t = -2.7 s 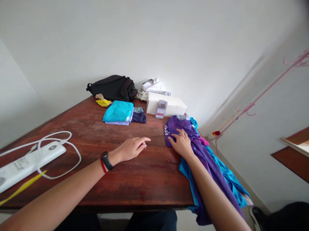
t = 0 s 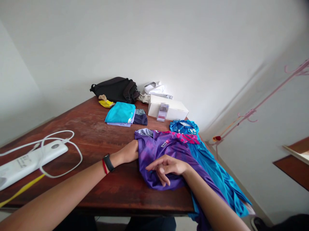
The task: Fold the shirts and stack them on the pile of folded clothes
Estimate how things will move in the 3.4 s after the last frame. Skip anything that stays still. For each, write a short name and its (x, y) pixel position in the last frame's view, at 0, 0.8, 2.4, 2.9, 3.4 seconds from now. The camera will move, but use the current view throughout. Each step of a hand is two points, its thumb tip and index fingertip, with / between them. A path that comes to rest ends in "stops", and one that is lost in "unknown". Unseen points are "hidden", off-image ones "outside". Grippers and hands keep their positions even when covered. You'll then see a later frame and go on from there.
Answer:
purple T-shirt with a pink striped sleeve: (178, 157) (178, 156) (157, 169) (134, 183) (132, 208)
left hand: (148, 151)/(153, 150) (147, 152)/(153, 151) (110, 133)/(112, 122) unknown
right hand: (160, 171)/(145, 170) (154, 172)/(147, 181) (177, 123)/(180, 127) (257, 186)/(254, 186) (208, 156)/(210, 157)

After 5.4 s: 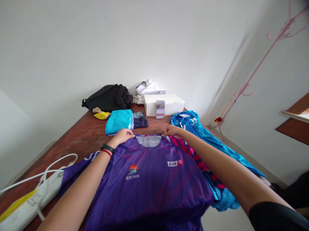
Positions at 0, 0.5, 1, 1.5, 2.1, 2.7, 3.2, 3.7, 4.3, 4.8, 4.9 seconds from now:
purple T-shirt with a pink striped sleeve: (149, 186) (151, 184) (151, 182) (151, 183) (151, 182) (159, 184) (159, 188) (156, 190) (153, 190) stops
left hand: (137, 135)/(134, 137) (134, 133)/(132, 135) (133, 134)/(131, 134) (134, 136)/(134, 134) (140, 157)/(142, 141) (186, 160)/(188, 151) (184, 160)/(187, 154) (185, 159)/(188, 157) (184, 160)/(186, 159) stops

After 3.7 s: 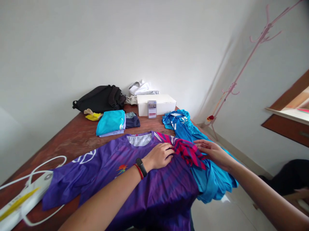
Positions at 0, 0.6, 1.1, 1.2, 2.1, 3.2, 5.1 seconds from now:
purple T-shirt with a pink striped sleeve: (145, 187) (141, 187) (141, 188) (142, 187) (142, 186) (143, 184) (146, 180)
left hand: (173, 156)/(176, 154) (172, 157)/(175, 156) (172, 157)/(174, 157) (172, 157)/(174, 157) (159, 135)/(157, 141) (159, 138)/(155, 144) (173, 134)/(171, 133)
right hand: (196, 147)/(192, 144) (187, 151)/(184, 145) (192, 154)/(186, 151) (191, 153)/(187, 152) (159, 166)/(153, 165) (187, 163)/(188, 166) (183, 170)/(185, 171)

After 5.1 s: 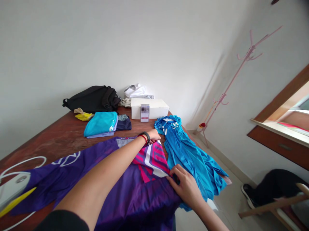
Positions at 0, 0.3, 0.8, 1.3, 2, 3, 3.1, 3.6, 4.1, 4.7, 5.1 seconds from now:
purple T-shirt with a pink striped sleeve: (130, 186) (131, 185) (128, 187) (128, 186) (128, 190) (125, 191) (125, 190) (119, 183) (119, 170) (119, 172) (120, 173)
left hand: (163, 139)/(161, 138) (163, 143)/(161, 139) (150, 148)/(148, 144) (133, 154)/(135, 146) (141, 187)/(141, 188) (136, 176)/(129, 157) (134, 166)/(128, 151) (138, 170)/(142, 147) (133, 185)/(146, 168) (133, 188)/(147, 171) (136, 185)/(145, 161)
right hand: (168, 175)/(170, 177) (170, 172)/(171, 176) (172, 162)/(173, 167) (155, 144)/(157, 143) (157, 141)/(158, 141) (136, 175)/(136, 152) (133, 172)/(133, 149) (133, 156)/(129, 147) (143, 142)/(142, 144) (147, 141)/(154, 148) (146, 141)/(154, 149)

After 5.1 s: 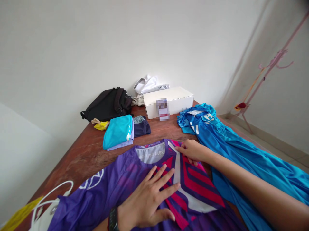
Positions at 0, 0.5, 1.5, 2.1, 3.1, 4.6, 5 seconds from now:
purple T-shirt with a pink striped sleeve: (150, 202) (152, 226) (158, 221) (160, 229) (158, 221) (157, 221) (156, 226)
left hand: (175, 226)/(181, 184) (180, 224)/(183, 190) (87, 196)/(91, 185) (93, 201)/(98, 193) (71, 206)/(69, 191) (77, 221)/(84, 213) (73, 214)/(79, 202)
right hand: (173, 148)/(186, 159) (168, 156)/(179, 165) (169, 164)/(177, 169) (168, 166)/(178, 170) (169, 164)/(177, 168) stops

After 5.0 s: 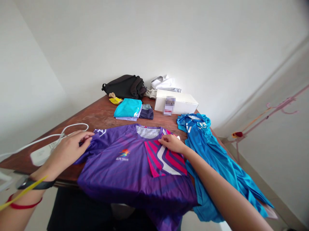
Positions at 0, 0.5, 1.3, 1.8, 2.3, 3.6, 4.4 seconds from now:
purple T-shirt with a pink striped sleeve: (138, 169) (138, 169) (137, 173) (136, 174) (135, 173) (136, 173) (133, 175)
left hand: (91, 138)/(94, 136) (110, 127)/(110, 125) (95, 162)/(95, 148) (96, 161)/(104, 151) (99, 152)/(104, 145) (96, 160)/(107, 156) (92, 161)/(98, 154)
right hand: (159, 140)/(163, 145) (159, 140)/(163, 145) (159, 140)/(163, 146) (131, 139)/(134, 140) (124, 140)/(127, 139) (129, 130)/(131, 128) (124, 146)/(122, 142)

